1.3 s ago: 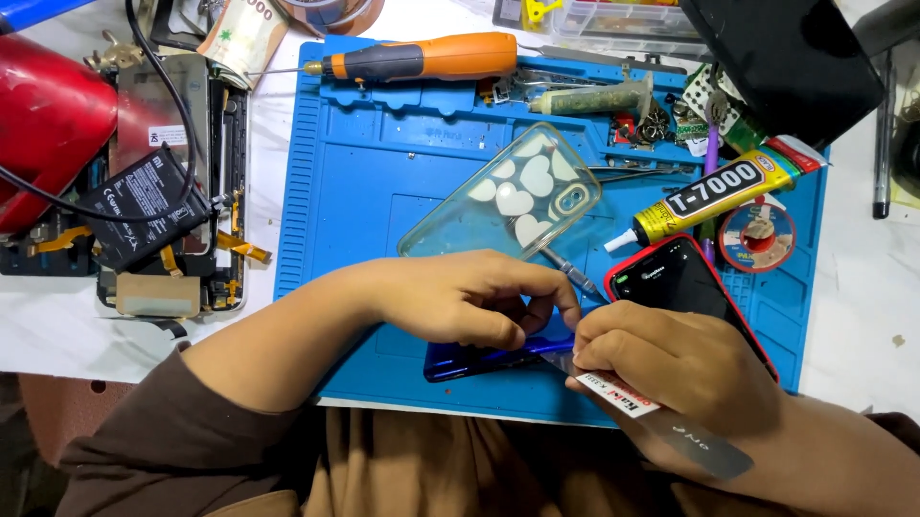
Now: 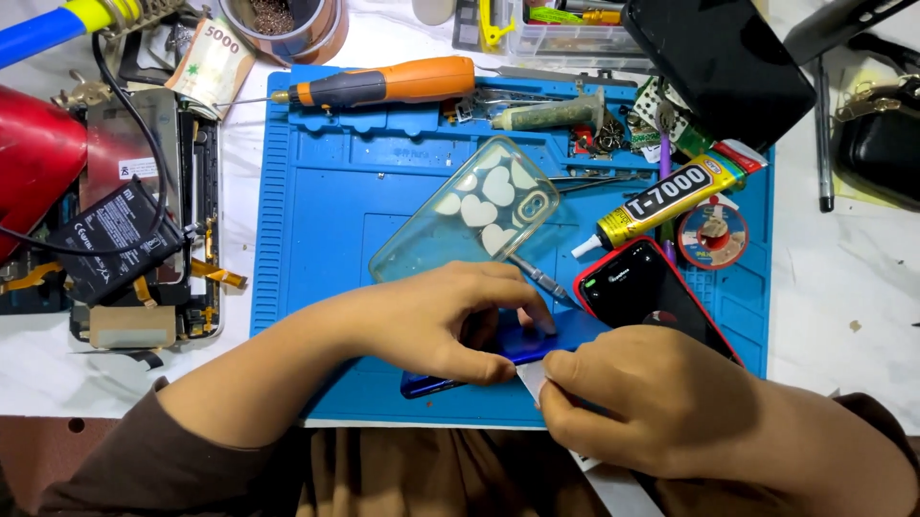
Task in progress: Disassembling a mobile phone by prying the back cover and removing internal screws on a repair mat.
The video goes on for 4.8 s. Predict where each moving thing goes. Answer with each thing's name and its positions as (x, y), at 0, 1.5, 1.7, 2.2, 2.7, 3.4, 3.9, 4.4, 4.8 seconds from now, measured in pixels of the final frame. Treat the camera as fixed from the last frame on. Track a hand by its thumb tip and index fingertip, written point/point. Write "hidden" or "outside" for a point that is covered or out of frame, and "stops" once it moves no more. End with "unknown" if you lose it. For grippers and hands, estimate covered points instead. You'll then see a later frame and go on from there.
blue smartphone with cracked screen: (496, 356) (507, 339) (515, 355) (523, 351) (503, 342) (537, 274) (585, 189) (621, 219) (553, 251)
flat metal pry tool with red and white label: (582, 452) (592, 442) (610, 456) (701, 439) (582, 372) (702, 372) (741, 288) (772, 221) (772, 240)
clear phone case with white hearts: (466, 215) (466, 215) (466, 215) (500, 239) (497, 262) stops
smartphone in red case: (654, 309) (654, 309) (654, 309) (644, 288) (647, 332) (671, 345) stops
left hand: (503, 375)/(544, 340) (507, 366)/(546, 325) (510, 386)/(553, 343) (506, 380)/(553, 339) (499, 362)/(541, 328) (446, 186)/(466, 186) (468, 227)/(480, 207) (461, 278)/(504, 241) (476, 254)/(483, 215)
right hand: (562, 408)/(551, 395) (585, 380)/(596, 384) (605, 394)/(611, 399) (621, 364)/(676, 400) (580, 321)/(582, 319) (644, 300)/(643, 264) (689, 222)/(701, 262) (692, 224)/(694, 255) (649, 269)/(701, 296)

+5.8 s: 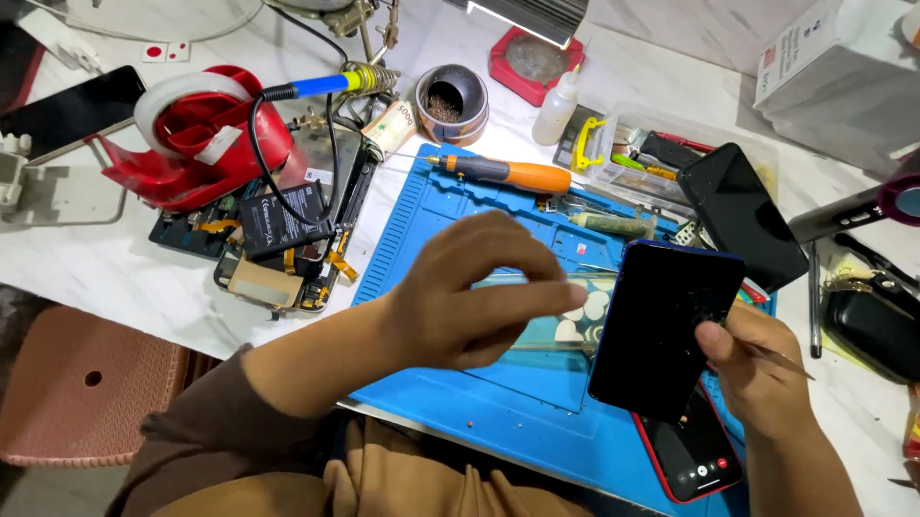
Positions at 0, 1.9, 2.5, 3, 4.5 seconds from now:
blue smartphone with cracked screen: (664, 330) (640, 353) (705, 316) (703, 313) (681, 344)
flat metal pry tool with red and white label: (769, 356) (723, 374) (818, 338) (817, 335) (775, 302)
small translucent bottle with needle tip: (556, 109) (556, 109) (556, 109) (556, 109) (576, 289)
left hand: (529, 283)/(580, 298) outside outside (560, 127)/(539, 63) (550, 298)/(563, 282)
right hand: (704, 327)/(739, 367) (667, 353)/(659, 347) (752, 311)/(736, 337) (753, 312)/(731, 303) (722, 321)/(698, 317)

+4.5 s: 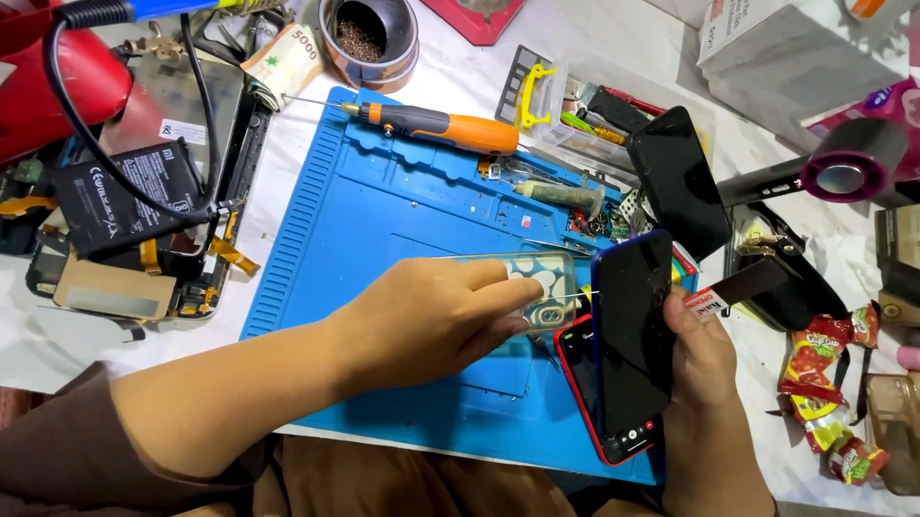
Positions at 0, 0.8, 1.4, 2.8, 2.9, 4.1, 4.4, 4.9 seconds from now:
blue smartphone with cracked screen: (632, 333) (636, 339) (635, 335) (628, 336) (625, 336) (644, 326) (630, 327) (619, 318)
flat metal pry tool with red and white label: (726, 293) (736, 304) (734, 304) (717, 335) (713, 339) (751, 310) (737, 308) (714, 312)
small translucent bottle with needle tip: (543, 299) hidden hidden hidden hidden (507, 77) (505, 85) (505, 85)
left hand: (521, 320)/(532, 297) (516, 316)/(534, 287) (518, 317)/(530, 292) (514, 310)/(507, 302) (512, 305)/(505, 299) (521, 92)/(498, 70) (537, 119)/(527, 97) (590, 289)/(577, 277)
right hand: (673, 310)/(650, 306) (680, 314)/(652, 310) (680, 314)/(655, 306) (658, 323)/(666, 343) (653, 326)/(680, 353) (691, 305)/(682, 326) (678, 305)/(675, 316) (661, 304)/(663, 332)

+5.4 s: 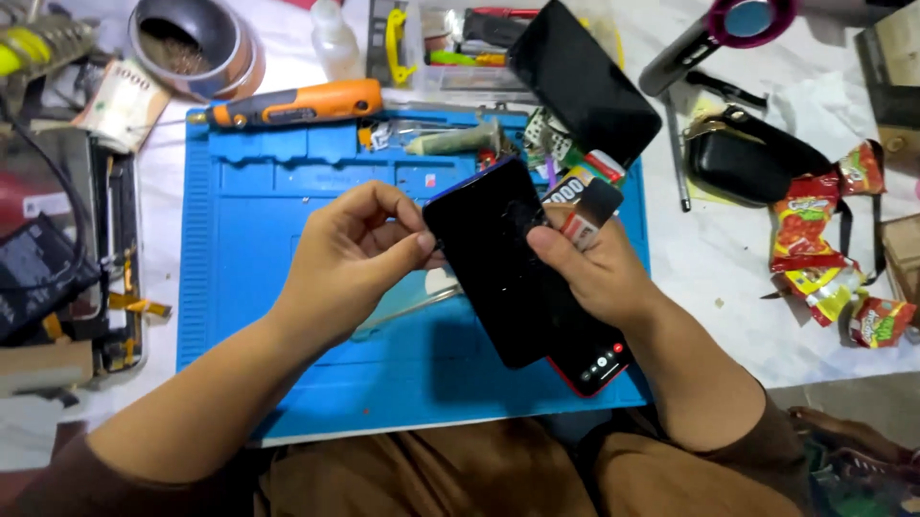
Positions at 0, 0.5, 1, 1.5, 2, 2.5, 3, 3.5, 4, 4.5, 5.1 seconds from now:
blue smartphone with cracked screen: (500, 263) (508, 261) (534, 260) (472, 301) (422, 315) (397, 333) (389, 330) (384, 341) (377, 363) (391, 339) (381, 319)
flat metal pry tool with red and white label: (586, 220) (588, 218) (622, 215) (632, 273) (645, 357) (520, 431) (495, 403) (491, 421) (487, 440) (449, 360) (487, 439)
SIM card tray: hidden (419, 244) (326, 225) stops
left hand: (432, 240)/(414, 234) (390, 242)/(383, 244) (294, 221)/(307, 225) (436, 284)/(443, 258) (407, 278)/(417, 274) (382, 263)/(389, 277) (380, 271)/(386, 274) (371, 308)/(385, 299) (346, 331)/(378, 321) (416, 357)/(392, 300) (409, 306)/(387, 262)
right hand: (531, 229)/(577, 257) (534, 226)/(571, 253) (566, 226)/(562, 245) (498, 286)/(522, 300) (621, 357)/(571, 327) (469, 376)/(481, 375) (450, 347)/(459, 344) (435, 367)/(432, 384) (447, 372)/(455, 387) (450, 371)/(458, 388) (458, 386)/(478, 400)

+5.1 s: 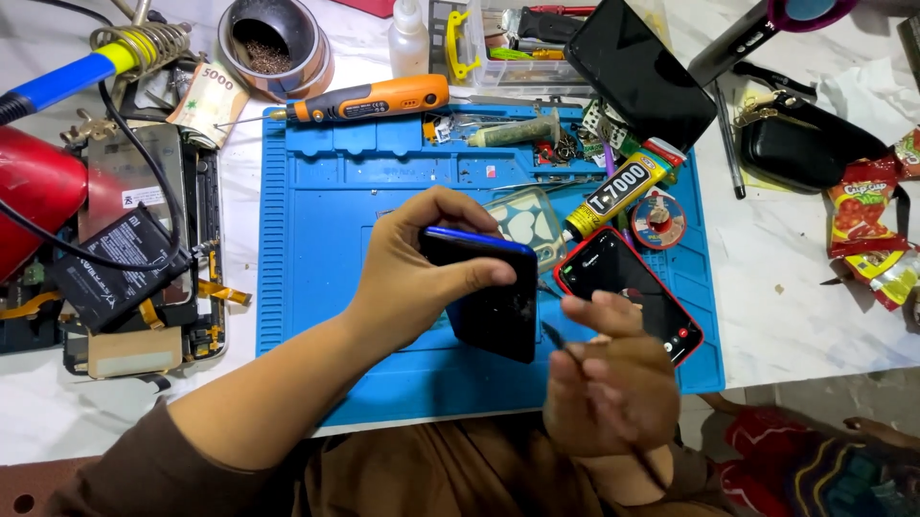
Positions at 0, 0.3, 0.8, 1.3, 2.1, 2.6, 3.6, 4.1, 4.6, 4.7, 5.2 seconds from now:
blue smartphone with cracked screen: (486, 292) (488, 301) (488, 313) (489, 312) (493, 317) (496, 323) (492, 334) (491, 343) (491, 326) (491, 322) (483, 317)
flat metal pry tool with red and white label: (604, 405) (649, 402) (653, 414) (573, 409) (563, 450) (716, 421) (617, 492) (668, 481) (555, 474) (572, 475) (696, 370)
left hand: (516, 277)/(489, 237) (510, 323)/(492, 267) (526, 350)/(502, 306) (526, 353)/(496, 308) (529, 357)/(501, 311) (535, 362)/(506, 314) (541, 366)/(503, 331) (535, 377)/(508, 338) (533, 342)/(498, 322) (536, 345)/(497, 319) (531, 354)/(497, 306)
right hand: (565, 356)/(592, 367) (596, 361)/(603, 351) (589, 370)/(597, 358) (546, 369)/(559, 371) (551, 368)/(560, 361) (583, 350)/(589, 340) (542, 381)/(550, 380) (544, 376)/(555, 374) (529, 358)/(535, 360) (535, 357)/(538, 353) (544, 326)/(549, 322)

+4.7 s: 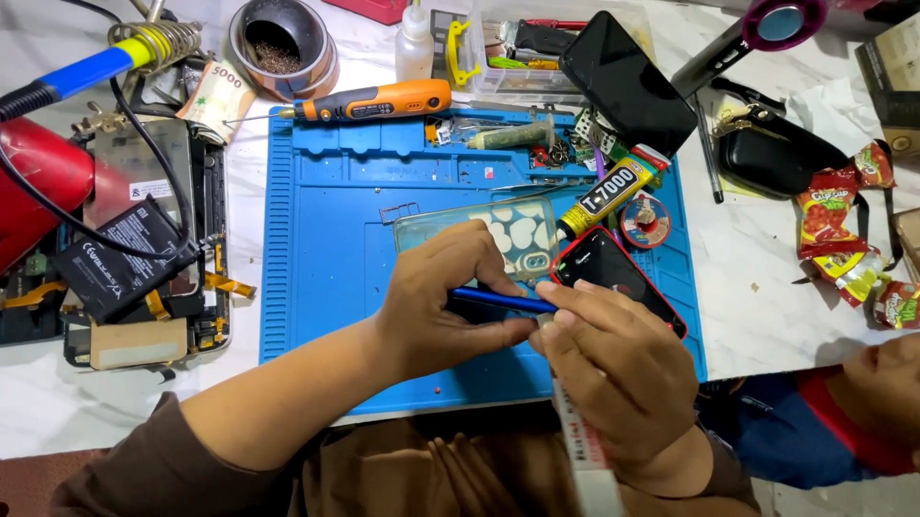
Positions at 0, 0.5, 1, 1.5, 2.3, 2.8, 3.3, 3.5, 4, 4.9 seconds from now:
blue smartphone with cracked screen: (500, 302) (494, 296) (488, 288) (478, 260) (470, 238) (485, 228) (494, 220) (495, 223) (487, 230) (476, 241)
flat metal pry tool with red and white label: (579, 438) (691, 336) (683, 333) (604, 350) (586, 375) (573, 353) (566, 351) (566, 356) (617, 318) (590, 382)
left hand: (543, 323)/(506, 299) (539, 330)/(506, 287) (507, 264)/(479, 237) (462, 204)/(441, 202) (440, 173)/(418, 192) (432, 157)/(414, 194) (447, 162)/(424, 197) (449, 164)/(425, 196) (453, 155)/(427, 191) (491, 239)/(417, 150)
right hand: (542, 334)/(547, 327) (554, 301)/(557, 299) (580, 296)/(609, 296) (546, 310)/(561, 306) (544, 326)/(552, 341) (543, 314)/(549, 324) (541, 290)/(543, 303) (542, 295)/(540, 302) (557, 290)/(569, 294) (544, 332)/(549, 333)

